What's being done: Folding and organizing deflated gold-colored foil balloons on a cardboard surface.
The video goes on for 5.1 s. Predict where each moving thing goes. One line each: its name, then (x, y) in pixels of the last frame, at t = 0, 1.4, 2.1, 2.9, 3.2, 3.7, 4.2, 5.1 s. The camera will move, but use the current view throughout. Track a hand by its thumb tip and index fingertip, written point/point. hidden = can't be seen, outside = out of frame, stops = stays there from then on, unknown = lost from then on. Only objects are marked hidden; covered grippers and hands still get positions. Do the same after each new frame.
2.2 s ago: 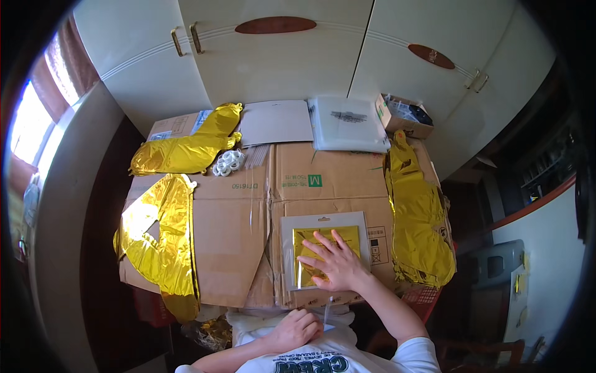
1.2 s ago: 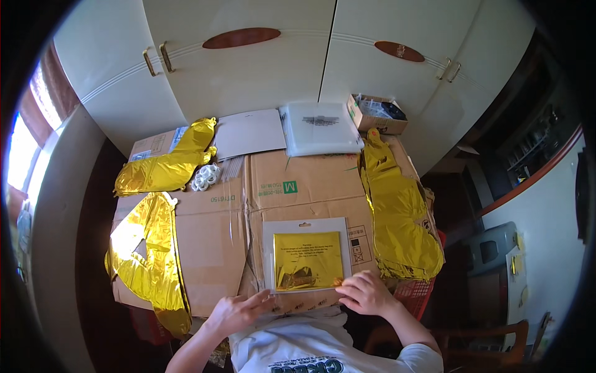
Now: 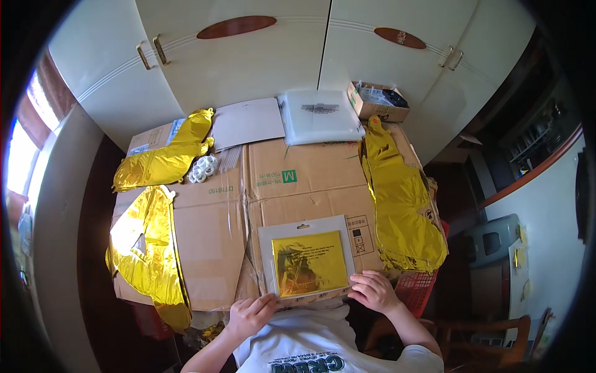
packaged gold balloon in clear sleeve: (307, 260) (308, 257) (307, 253) (308, 253) (308, 253) (308, 253) (319, 277) (321, 271)
left hand: (272, 307)/(272, 304) (275, 293)/(268, 297) (274, 289)/(265, 292) (299, 314)/(296, 293) (292, 308)/(280, 283) (283, 309)/(272, 284) (280, 316)/(276, 296) (294, 277)/(291, 266)
right hand: (350, 293)/(356, 288) (350, 279)/(353, 277) (319, 301)/(314, 284) (313, 302)/(308, 281) (313, 303)/(309, 282) (341, 301)/(347, 278) (326, 248)/(330, 235) (347, 263)/(346, 257)

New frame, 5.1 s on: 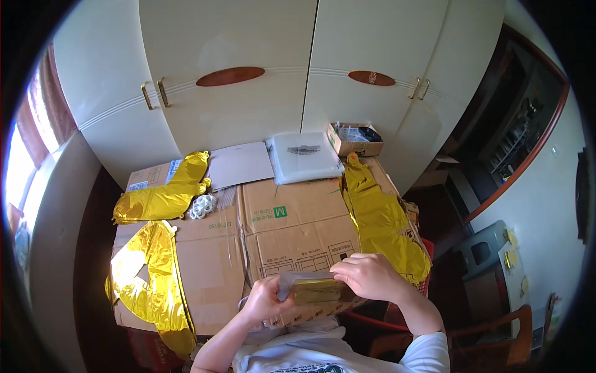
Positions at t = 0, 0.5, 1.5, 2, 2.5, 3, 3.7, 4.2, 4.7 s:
packaged gold balloon in clear sleeve: (315, 289) (312, 287) (419, 315) (403, 304) (394, 309) (395, 307) hidden hidden hidden
left hand: (291, 297)/(288, 288) (287, 291)/(276, 290) (294, 318)/(293, 315) (278, 340)/(275, 341) (275, 339)/(274, 340) (230, 346)/(226, 350) (213, 361)/(212, 361) (185, 354)/(182, 351) (180, 352)/(186, 349)
right hand: (337, 278)/(336, 273) (328, 276)/(332, 270) (434, 308)/(430, 309) (413, 298)/(412, 299) (402, 303)/(400, 302) (404, 300)/(400, 294) (281, 350)/(270, 350) (201, 346)/(193, 342) (199, 341)/(194, 338)

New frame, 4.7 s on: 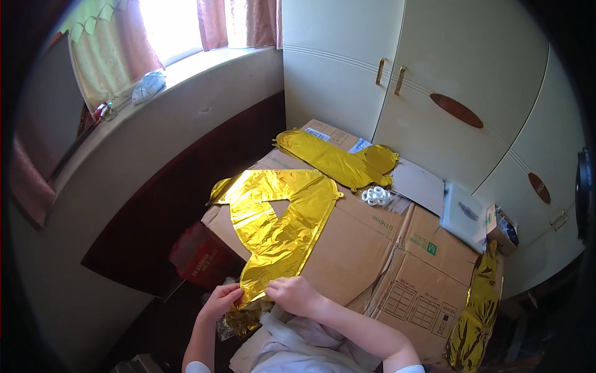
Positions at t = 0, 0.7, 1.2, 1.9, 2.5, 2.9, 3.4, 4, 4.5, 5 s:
gold letter A foil balloon: (282, 222) (285, 222) (286, 221) (286, 216) (283, 216) (269, 204) (272, 196) (273, 200) (267, 187) (215, 172)
left hand: (240, 290)/(248, 291) (259, 289)/(259, 282) (256, 280)/(252, 278) (250, 266)/(248, 263) (233, 229)/(235, 227) (208, 199)/(210, 200) (300, 208)/(299, 185) (297, 197)/(292, 191) (258, 164)/(255, 162) (177, 151)/(174, 154)
right hand: (275, 298)/(271, 291) (270, 284)/(274, 279) (270, 279)/(270, 273) (278, 279)/(279, 270) (274, 288)/(277, 281) (268, 282)/(273, 279) (306, 222)/(312, 208) stops

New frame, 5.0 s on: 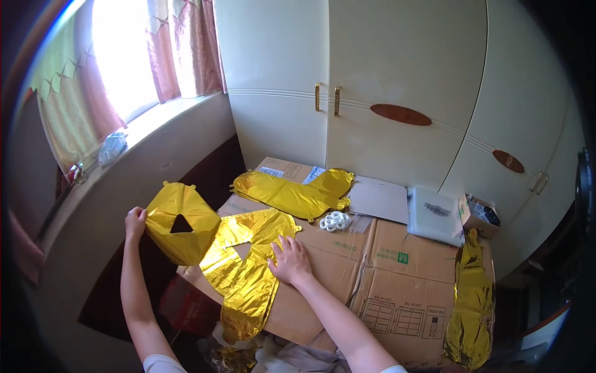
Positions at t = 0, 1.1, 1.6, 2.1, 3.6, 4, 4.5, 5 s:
gold letter A foil balloon: (183, 224) (238, 304) (362, 291) (376, 301) (340, 296) stops
wide gold foil balloon: (471, 300) (471, 300) (471, 300) (471, 300) (473, 301) (475, 303) (487, 294) (497, 296)
left hand: (145, 209)/(143, 212) (243, 254)/(246, 249) (332, 233)/(330, 231) (348, 279)/(346, 272) (423, 334)/(436, 318) (445, 332)/(456, 326) (464, 305)/(470, 281) (463, 305)/(471, 280)
right hand: (270, 260)/(275, 242) (305, 262)/(289, 234) (414, 334)/(404, 313) (424, 320)/(428, 309) (456, 338)/(458, 339) (459, 336)/(464, 336) (495, 332)/(496, 331) (523, 339)/(523, 335)

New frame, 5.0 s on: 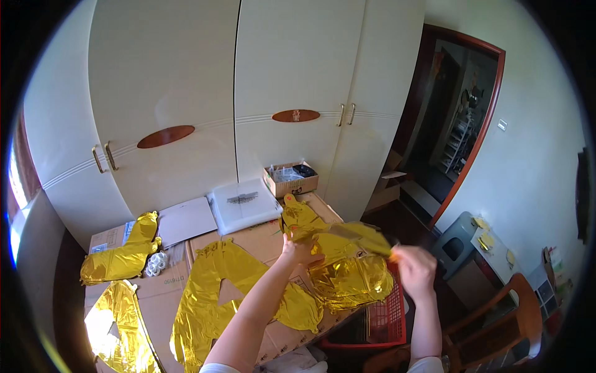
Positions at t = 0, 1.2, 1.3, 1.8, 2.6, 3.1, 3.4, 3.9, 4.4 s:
wide gold foil balloon: (337, 238) (238, 270) (230, 277) (252, 293) (257, 295) (251, 278) stops
left hand: (324, 258)/(317, 234) (208, 244)/(204, 230) (201, 254)/(191, 239) (209, 260)/(198, 244) (215, 267)/(208, 250) (224, 277)/(216, 257) (210, 269)/(201, 249) (126, 272)/(128, 268) (130, 276)/(131, 272)
right hand: (403, 253)/(396, 251) (259, 347)/(253, 344) (252, 348)/(250, 346) (249, 358)/(248, 355) (251, 362)/(242, 345) (253, 358)/(244, 341) (245, 349)/(236, 331) (141, 277)/(141, 271) (140, 270)/(142, 267)

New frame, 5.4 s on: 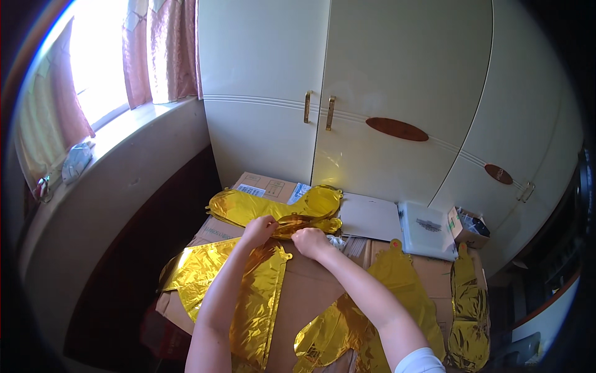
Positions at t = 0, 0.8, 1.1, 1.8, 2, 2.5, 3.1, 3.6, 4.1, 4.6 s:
gold T-shaped foil balloon: (277, 213) (277, 212) (277, 210) (285, 199) (267, 176) (245, 178) (360, 239) (439, 239) (412, 318) (405, 327)
left hand: (277, 225)/(274, 224) (280, 235)/(277, 229) (278, 229)/(275, 227) (260, 195)/(260, 193) (236, 161)/(237, 157) (230, 131)/(238, 126) (297, 178)/(305, 176) (377, 214)/(390, 208) (359, 325)/(368, 319) (358, 343)/(365, 338)
right hand: (295, 241)/(298, 241) (292, 226)/(293, 225) (286, 240)/(285, 238) (285, 243)/(299, 213) (286, 243)/(300, 214) (293, 207)/(298, 199) (446, 237)/(428, 231) (498, 233)/(491, 227) (440, 350)/(442, 336) (432, 358)/(435, 342)

